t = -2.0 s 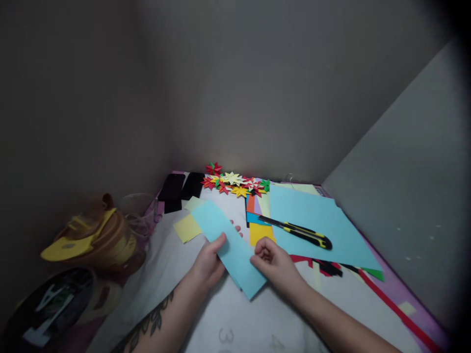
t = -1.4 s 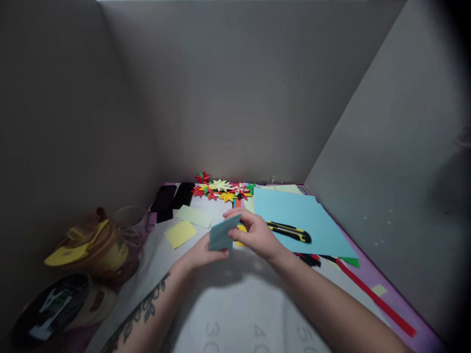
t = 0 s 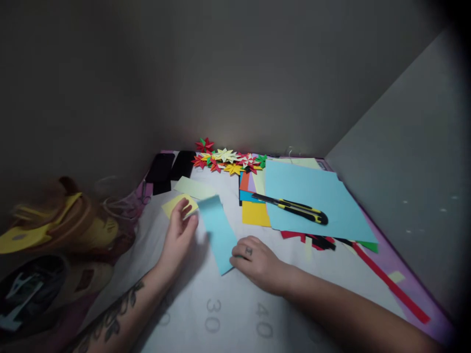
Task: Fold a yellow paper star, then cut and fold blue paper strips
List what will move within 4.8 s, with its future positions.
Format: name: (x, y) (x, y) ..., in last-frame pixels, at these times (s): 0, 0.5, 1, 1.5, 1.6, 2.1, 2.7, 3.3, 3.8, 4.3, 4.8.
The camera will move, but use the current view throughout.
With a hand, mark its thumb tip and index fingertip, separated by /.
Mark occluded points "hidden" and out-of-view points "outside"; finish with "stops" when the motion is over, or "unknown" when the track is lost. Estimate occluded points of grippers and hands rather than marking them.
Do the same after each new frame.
light blue paper strip: (219, 233) (218, 223) (221, 230) (216, 229) (216, 229) (215, 229) (222, 212) (216, 228) (214, 229) (217, 231) (217, 234)
right hand: (238, 260)/(232, 265) (233, 252)/(229, 256) (255, 229)/(252, 233) (250, 226)/(249, 230) (251, 227)/(250, 230) (251, 228)/(252, 231) (262, 214)/(264, 216) (241, 247)/(235, 253) (238, 251)/(231, 254) (241, 252)/(230, 251) (241, 255)/(230, 254)

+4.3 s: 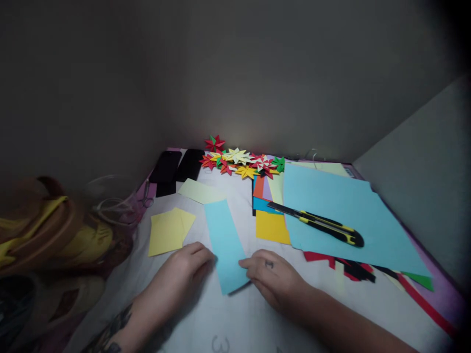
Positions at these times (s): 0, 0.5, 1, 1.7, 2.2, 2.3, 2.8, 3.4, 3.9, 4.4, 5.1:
light blue paper strip: (226, 245) (226, 251) (227, 255) (226, 239) (225, 235) stops
left hand: (208, 264)/(215, 267) (211, 269)/(219, 271) (216, 272)/(217, 281) (204, 260)/(212, 242) (231, 290)/(237, 266) (231, 291)/(237, 266) (227, 291)/(237, 265) (220, 288)/(237, 261) (217, 287)/(237, 260) (224, 291)/(238, 260) (221, 297)/(230, 268)
right hand: (255, 276)/(241, 274) (256, 283)/(242, 282) (257, 282)/(245, 287) (243, 252)/(241, 239) (242, 249)/(242, 241) (242, 248)/(242, 241) (242, 245)/(243, 239) (243, 244)/(242, 240) (243, 243)/(242, 239) (243, 241)/(242, 236) (230, 315)/(227, 265)

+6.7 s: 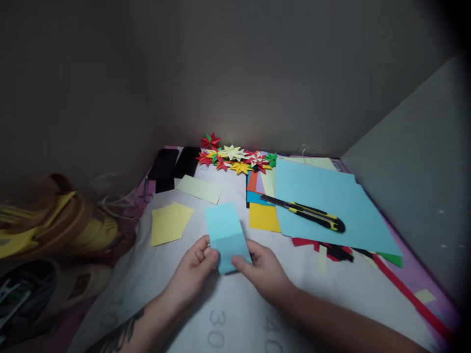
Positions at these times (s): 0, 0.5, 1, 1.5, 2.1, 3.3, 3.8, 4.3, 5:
light blue paper strip: (227, 237) (231, 255) (237, 255) (231, 252) (229, 248) (229, 246) (232, 254) (225, 243) (223, 243)
left hand: (220, 247)/(224, 236) (223, 263)/(226, 246) (217, 258)/(223, 257) (215, 257)/(214, 238) (224, 263)/(212, 276) (216, 252)/(218, 263) (211, 259)/(222, 254) (217, 256)/(213, 270) (213, 248)/(210, 263)
right hand: (235, 255)/(234, 248) (245, 254)/(246, 257) (249, 267)/(241, 242) (250, 248)/(248, 253) (237, 254)/(243, 256) (241, 249)/(247, 256) (249, 250)/(242, 256) (240, 246)/(243, 255) (241, 244)/(244, 253)

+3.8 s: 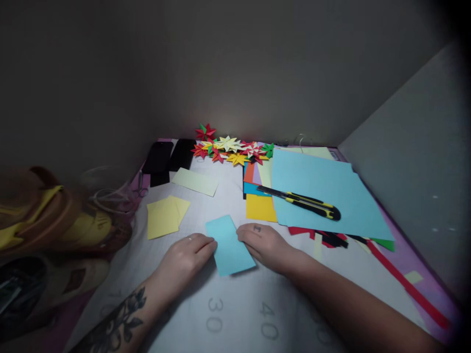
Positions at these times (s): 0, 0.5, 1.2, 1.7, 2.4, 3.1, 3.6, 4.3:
light blue paper strip: (229, 245) (222, 234) stops
left hand: (207, 251)/(218, 245) (213, 247)/(210, 261) (210, 240)/(206, 255) (210, 242)/(207, 255) (212, 242)/(218, 235) (218, 246)/(222, 228) (217, 244)/(220, 226) (216, 250)/(217, 226)
right hand: (245, 240)/(238, 247) (236, 237)/(240, 246) (237, 235)/(241, 244) (236, 235)/(240, 244) (236, 235)/(240, 243) (235, 234)/(236, 239) (235, 232)/(236, 235) (235, 259)/(230, 246)

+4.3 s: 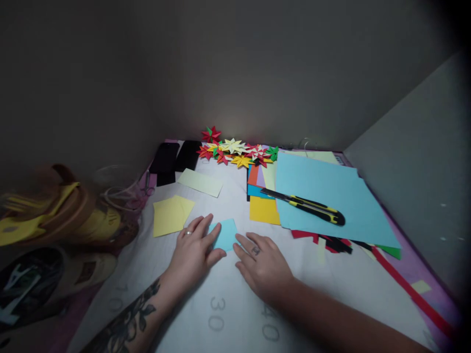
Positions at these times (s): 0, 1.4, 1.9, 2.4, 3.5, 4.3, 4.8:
light blue paper strip: (224, 234) (230, 234) (230, 233) (218, 213) (240, 226) (236, 239) (241, 240)
left hand: (219, 249)/(220, 227) (233, 242)/(233, 215) (232, 228)/(225, 229) (217, 209)/(214, 210) (228, 226)/(227, 217) (236, 234)/(236, 234) (237, 236)/(237, 239)

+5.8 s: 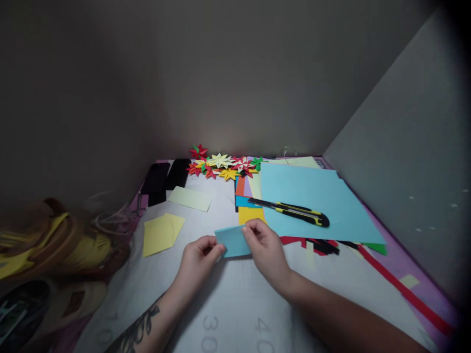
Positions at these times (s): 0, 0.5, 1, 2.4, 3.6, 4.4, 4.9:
light blue paper strip: (233, 241) (236, 236) (230, 246) (222, 255) (205, 237) (206, 235) (209, 237)
black and yellow utility knife: (291, 211) (291, 211) (291, 211) (291, 211) (261, 232) (265, 231) (260, 236)
left hand: (223, 244)/(219, 255) (226, 248)/(225, 251) (215, 238)/(216, 240) (217, 254)/(219, 262) (205, 246)/(207, 215) (199, 228)/(199, 215) (212, 247)/(211, 222)
right hand: (245, 227)/(246, 235) (248, 223)/(249, 232) (240, 232)/(243, 239) (227, 259)/(225, 267) (267, 235)/(260, 236) (267, 233)/(258, 232) (259, 239)/(250, 238)

